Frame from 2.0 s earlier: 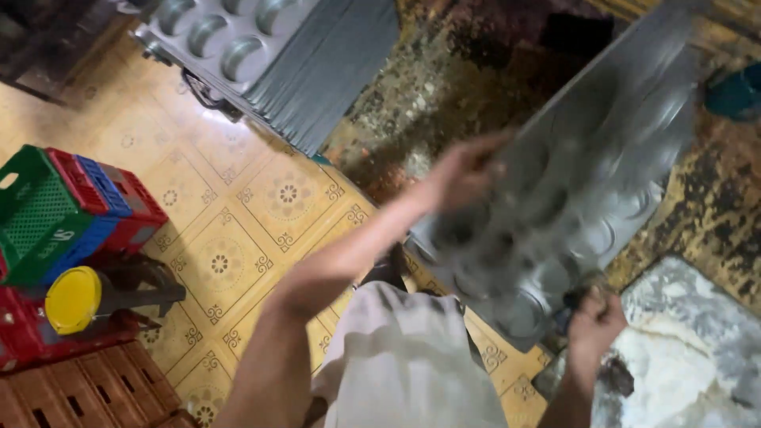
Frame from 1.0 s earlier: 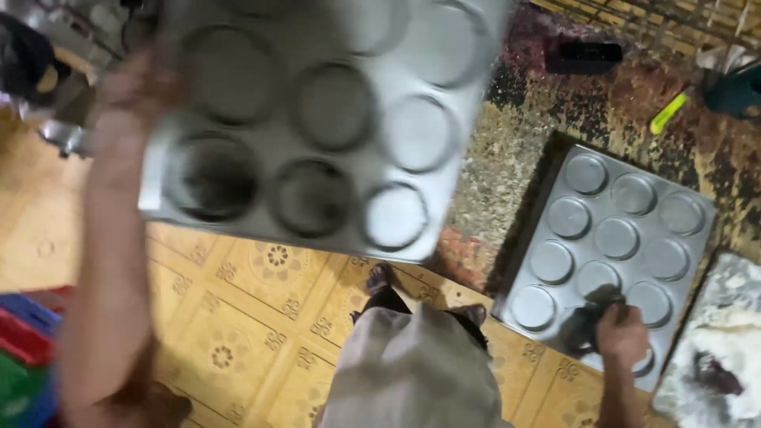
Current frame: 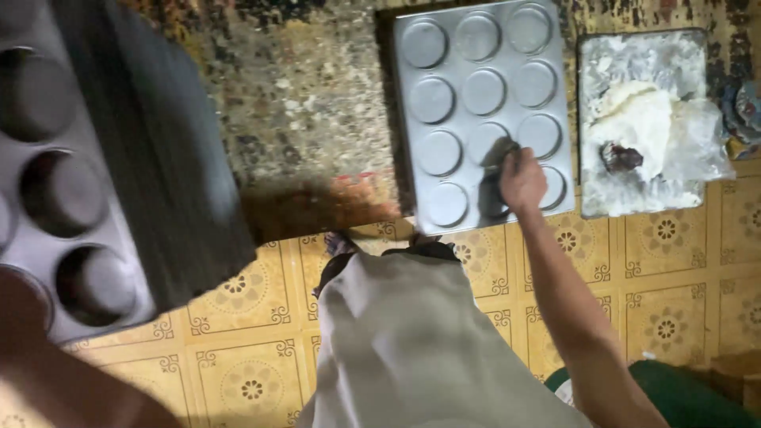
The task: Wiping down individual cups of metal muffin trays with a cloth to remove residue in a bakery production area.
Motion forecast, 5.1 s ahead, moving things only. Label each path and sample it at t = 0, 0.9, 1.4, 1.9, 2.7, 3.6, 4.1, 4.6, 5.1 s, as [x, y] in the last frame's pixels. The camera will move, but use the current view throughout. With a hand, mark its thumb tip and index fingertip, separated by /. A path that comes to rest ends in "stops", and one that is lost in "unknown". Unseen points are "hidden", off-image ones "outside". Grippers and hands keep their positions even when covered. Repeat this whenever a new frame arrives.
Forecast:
dark wiping cloth: [504, 166] [429, 48] outside [515, 46] [505, 105] [456, 212] [524, 203] [557, 190] [558, 60]
metal muffin tray: [485, 117] [494, 98] [481, 104] [494, 103] [486, 118] [494, 117] [490, 120] [492, 117] [497, 114]
right hand: [511, 157]/[517, 158] [438, 68]/[436, 51] outside [513, 64]/[521, 68] [504, 115]/[508, 118] [445, 223]/[444, 218] [526, 207]/[533, 209] [556, 187]/[561, 190] [570, 50]/[572, 49]

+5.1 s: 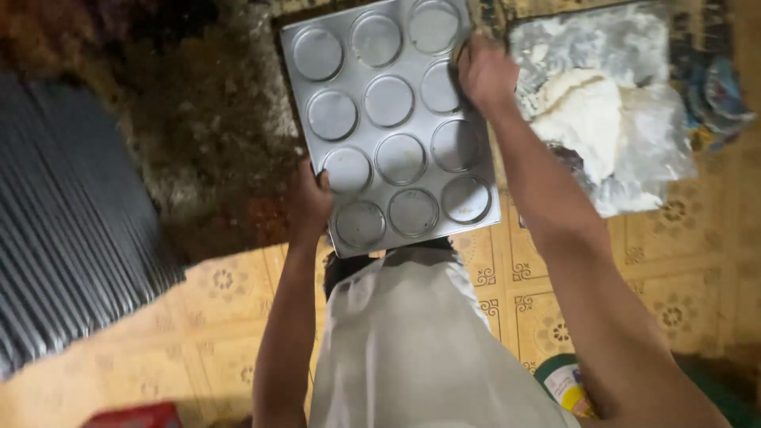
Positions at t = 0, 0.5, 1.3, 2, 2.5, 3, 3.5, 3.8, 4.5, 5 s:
dark wiping cloth: [460, 59] [480, 137] [435, 153] [510, 114] [434, 24] [417, 8] [430, 25] [416, 35] [352, 27] [294, 41]
metal muffin tray: [392, 127] [398, 130] [44, 147] [405, 123] [380, 118] [376, 107] [386, 122] [379, 123] [359, 123] [357, 124]
left hand: [325, 171]/[314, 159] [335, 184]/[313, 161] [86, 247]/[57, 218] [330, 165]/[316, 146] [312, 163]/[294, 140] [307, 158]/[302, 148] [315, 160]/[302, 142] [308, 168]/[305, 162] [297, 169]/[281, 151] [295, 169]/[281, 150]
right hand: [469, 48]/[476, 45] [488, 111]/[496, 102] [434, 148]/[448, 147] [522, 100]/[520, 92] [437, 23]/[444, 18] [408, 22]/[423, 23] [437, 21]/[439, 29] [400, 19]/[408, 30] [352, 37]/[362, 36] [307, 55]/[317, 57]

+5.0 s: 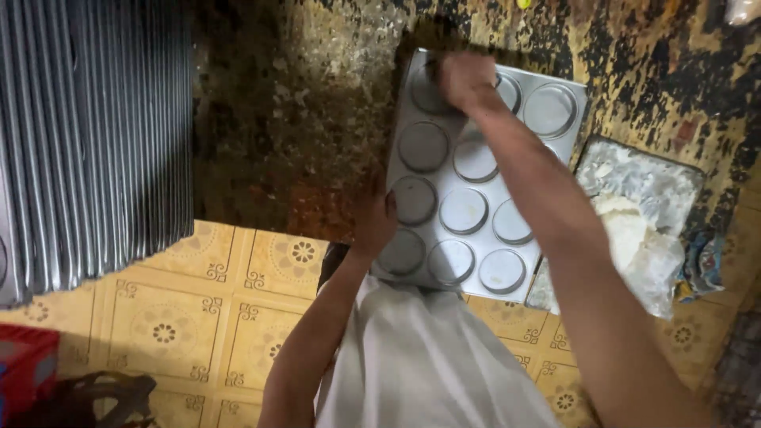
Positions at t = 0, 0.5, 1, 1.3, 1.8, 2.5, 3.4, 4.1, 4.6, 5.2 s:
dark wiping cloth: [438, 74] [410, 140] [480, 155] [485, 159] [532, 160] [529, 215] [454, 197] [446, 196] [405, 190] [396, 213]
metal muffin tray: [473, 181] [462, 179] [486, 187] [480, 186] [478, 180] [498, 178] [467, 179] [476, 196] [453, 186] [448, 193]
left hand: [393, 192]/[385, 168] [386, 190]/[379, 167] [404, 200]/[398, 187] [404, 196]/[397, 176] [401, 194]/[392, 169] [421, 197]/[416, 179] [389, 195]/[381, 174] [397, 205]/[391, 183] [374, 198]/[372, 174] [373, 201]/[368, 176]
right hand: [444, 92]/[450, 97] [426, 142]/[428, 146] [474, 164]/[480, 167] [483, 166]/[490, 173] [535, 161]/[541, 165] [531, 226]/[530, 226] [461, 206]/[465, 201] [442, 215]/[446, 210] [401, 210]/[407, 209] [392, 227]/[403, 228]

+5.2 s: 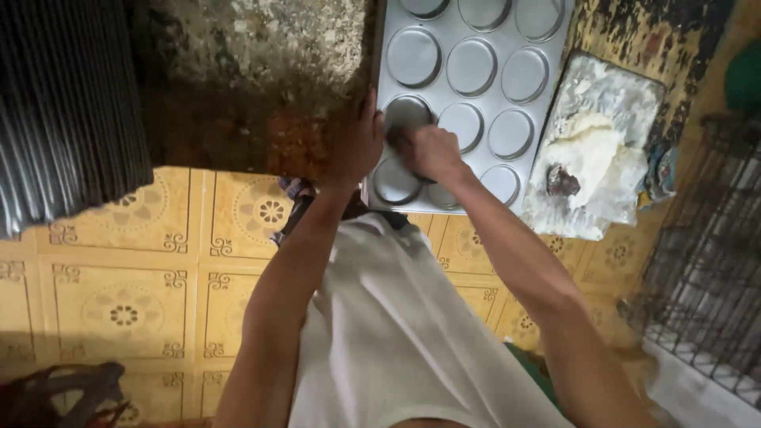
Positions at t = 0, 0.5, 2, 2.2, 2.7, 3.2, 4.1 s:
dark wiping cloth: [404, 128] [412, 168] [469, 184] [518, 178] [500, 183] [513, 177] [551, 180]
metal muffin tray: [466, 95] [549, 106] [576, 106] [578, 97] [524, 71] [553, 78] outside
left hand: [382, 112]/[374, 83] [397, 113]/[388, 87] [412, 110]/[403, 85] [415, 106]/[410, 79] [396, 100]/[385, 74] [408, 105]/[397, 82] [496, 140]/[474, 97]
right hand: [402, 144]/[411, 145] [421, 183]/[423, 187] [474, 196]/[468, 203] [504, 179]/[503, 176] [497, 184]/[504, 192] [514, 170]/[515, 175] [570, 156]/[567, 153]

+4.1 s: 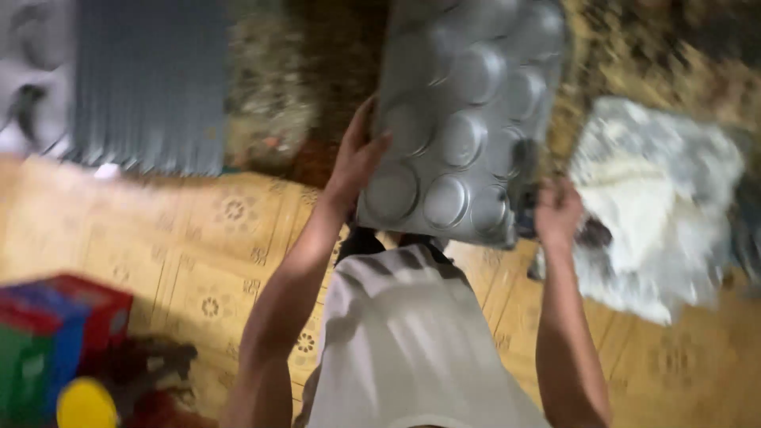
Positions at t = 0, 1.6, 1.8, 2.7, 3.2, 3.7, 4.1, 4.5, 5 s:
dark wiping cloth: [527, 209] [435, 182] [435, 191] [511, 52] [539, 28] [414, 83] [392, 101] [519, 116] [454, 174]
metal muffin tray: [466, 113] outside [35, 53] [20, 96] stops
metal muffin tray: hidden [452, 128] [452, 128] [456, 117] [448, 104] [445, 113] [454, 118] [448, 122] [444, 124]
left hand: [385, 132]/[369, 97] outside [28, 24]/[26, 29] [382, 123]/[371, 97] [361, 100]/[350, 75] [372, 107]/[367, 92] [382, 128]/[378, 104] [374, 123]/[369, 97] [357, 129]/[355, 109]
right hand: [543, 183]/[545, 182] [444, 167]/[457, 177] [445, 174]/[453, 185] [502, 64]/[512, 55] [535, 24]/[543, 21] [429, 91]/[431, 87] [394, 116]/[392, 125] [511, 115]/[518, 124] [443, 171]/[448, 171]

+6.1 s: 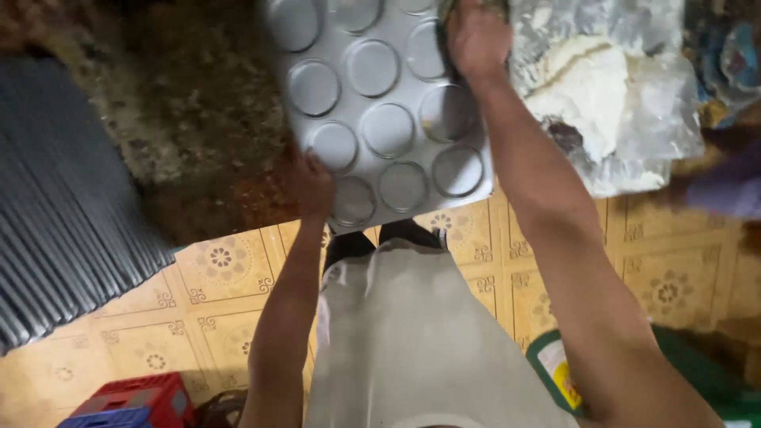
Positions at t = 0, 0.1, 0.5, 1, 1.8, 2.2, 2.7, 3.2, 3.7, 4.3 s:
dark wiping cloth: [458, 24] [447, 25] [448, 175] [426, 127] [501, 90] [465, 47] outside outside outside outside
metal muffin tray: [380, 97] [374, 99] [343, 104] outside [321, 76] [361, 90] [352, 80] [358, 86] [339, 83] [342, 88]
left hand: [308, 154]/[295, 142] [303, 153]/[293, 144] [276, 158]/[262, 133] [30, 236]/outside [229, 181]/[218, 161] [290, 143]/[276, 126] [281, 132]/[265, 116] [289, 131]/[267, 113] [277, 135]/[258, 118] [277, 137]/[262, 122]
right hand: [457, 19]/[464, 10] [453, 26]/[461, 10] [468, 152]/[472, 154] [435, 117]/[447, 120] [500, 71]/[506, 61] [465, 16]/[468, 9] outside outside outside outside

